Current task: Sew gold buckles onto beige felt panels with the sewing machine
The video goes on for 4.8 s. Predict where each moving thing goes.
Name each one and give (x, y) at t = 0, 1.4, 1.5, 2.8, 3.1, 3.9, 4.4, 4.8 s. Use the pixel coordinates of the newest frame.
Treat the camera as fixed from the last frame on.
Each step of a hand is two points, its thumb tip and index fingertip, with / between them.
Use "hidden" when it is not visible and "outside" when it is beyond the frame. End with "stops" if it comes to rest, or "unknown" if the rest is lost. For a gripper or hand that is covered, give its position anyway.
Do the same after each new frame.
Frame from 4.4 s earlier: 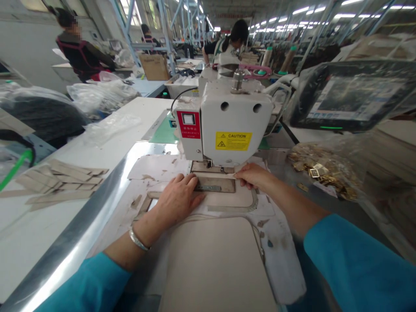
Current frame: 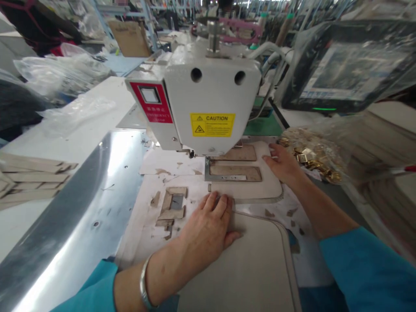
gold buckle: hidden (307, 156) (307, 156) (273, 180) (255, 182) (257, 168) (252, 162) (251, 161)
narrow beige strap: hidden hidden hidden hidden (240, 185) (242, 167) (239, 166) (237, 165)
left hand: (240, 235)/(232, 201) (237, 222)/(236, 200) (236, 222)/(236, 200) unknown
right hand: (266, 156)/(266, 145) (314, 165)/(303, 162) (313, 163)/(300, 159) (275, 174)/(260, 169) (252, 179)/(250, 179) (256, 172)/(258, 176) (248, 162)/(252, 167) (248, 163)/(254, 166)

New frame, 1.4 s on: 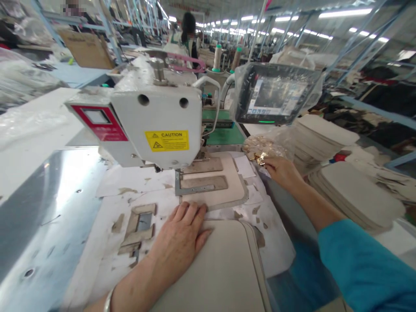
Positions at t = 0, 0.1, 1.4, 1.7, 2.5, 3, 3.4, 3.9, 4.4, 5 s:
gold buckle: (261, 159) (262, 160) (234, 184) (220, 188) (222, 175) (218, 170) (218, 169) (221, 172) (222, 172) (225, 172)
narrow beige strap: hidden hidden hidden (206, 193) (209, 176) stops
right hand: (267, 166)/(259, 165) (266, 165)/(257, 163) (234, 179)/(222, 175) (216, 185)/(216, 186) (220, 179)/(224, 182) (214, 170)/(219, 175) (216, 171)/(221, 173) (215, 174)/(225, 174) (221, 174)/(226, 174) (221, 171)/(225, 168)

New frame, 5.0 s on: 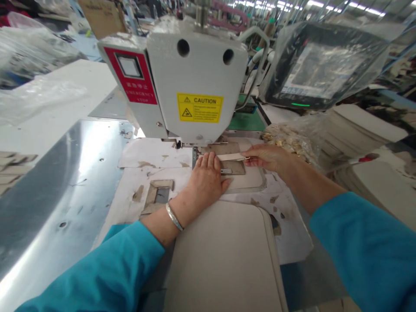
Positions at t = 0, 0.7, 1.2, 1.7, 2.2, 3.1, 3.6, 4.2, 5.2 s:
beige felt panel: (231, 169) (231, 169) (231, 169) (234, 167) (235, 168) (224, 168) (195, 168) (202, 163) (231, 161)
gold buckle: (245, 157) (244, 158) (243, 159) (243, 158) (244, 158) (236, 158) (213, 158) (217, 154) (243, 154)
narrow beige strap: (228, 157) (227, 158) (221, 158) (223, 158) (224, 158) (216, 159) (192, 158) (196, 154) (221, 155)
left hand: (228, 179)/(217, 158) (229, 179)/(218, 158) (236, 178)/(234, 160) (224, 177)/(211, 162) (224, 177)/(213, 164) (205, 175)/(202, 169) (181, 174)/(175, 170) (182, 170)/(182, 165) (215, 215)/(215, 202)
right hand: (241, 156)/(246, 153) (239, 157)/(246, 157) (237, 159)/(245, 161) (240, 157)/(245, 159) (242, 161)/(244, 161) (234, 159)/(236, 159) (213, 159)/(214, 159) (216, 155)/(217, 155) (242, 154)/(244, 154)

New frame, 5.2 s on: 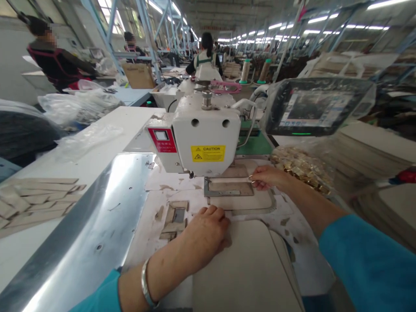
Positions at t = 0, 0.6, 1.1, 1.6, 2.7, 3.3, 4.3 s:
beige felt panel: (239, 188) (253, 187) (315, 217) hidden hidden hidden hidden
beige felt panel: (240, 269) (244, 293) (246, 296) (257, 291) (241, 195) (236, 194) (240, 192)
gold buckle: (252, 179) (278, 176) (357, 223) hidden hidden hidden hidden
narrow beige strap: (231, 180) (253, 179) (321, 218) hidden hidden hidden hidden
left hand: (227, 243)/(226, 230) (235, 245)/(238, 249) (237, 237)/(239, 246) (243, 237)/(247, 234) (245, 253)/(230, 215) (242, 251)/(231, 215) (233, 247)/(228, 216)
right hand: (250, 179)/(253, 179) (268, 180)/(272, 181) (372, 233)/(375, 236) (288, 264)/(276, 241) unknown

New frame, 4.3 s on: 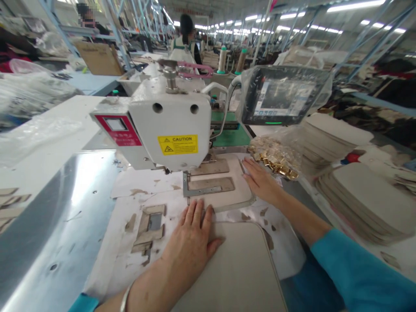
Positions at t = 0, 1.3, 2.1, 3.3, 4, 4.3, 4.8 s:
gold buckle: hidden hidden (262, 174) hidden (266, 189) (256, 190) (230, 199)
narrow beige strap: hidden (82, 213) (79, 190) (196, 225) (200, 218) (200, 214) (206, 209)
left hand: (215, 239)/(209, 209) (80, 218)/(83, 216) (90, 199)/(94, 191) (217, 224)/(227, 208) (220, 218)/(221, 210) (226, 214)/(225, 212) (218, 211)/(219, 210)

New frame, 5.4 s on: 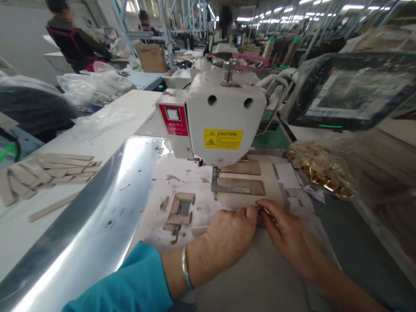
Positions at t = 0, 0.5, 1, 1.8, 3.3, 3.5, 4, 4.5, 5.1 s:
gold buckle: (259, 208) (260, 216) (264, 177) (263, 177) (266, 176) (267, 177) (265, 178) stops
narrow beige strap: (218, 224) (223, 213) (245, 178) (247, 176) (249, 176) (249, 177) (246, 177) (240, 177) (242, 177)
left hand: (246, 219)/(249, 219) (248, 212)/(256, 204) (258, 210)/(250, 184) (249, 196)/(242, 176) (247, 195)/(242, 177) (247, 195)/(242, 177) (246, 195)/(241, 177) (255, 196)/(251, 179) (230, 194)/(231, 180)
right hand: (265, 214)/(255, 206) (258, 223)/(251, 219) (260, 176)/(265, 180) (256, 176)/(264, 178) (262, 175)/(267, 175) (262, 175)/(266, 174) (257, 178)/(267, 179) (260, 177)/(266, 179) (264, 178)/(266, 180)

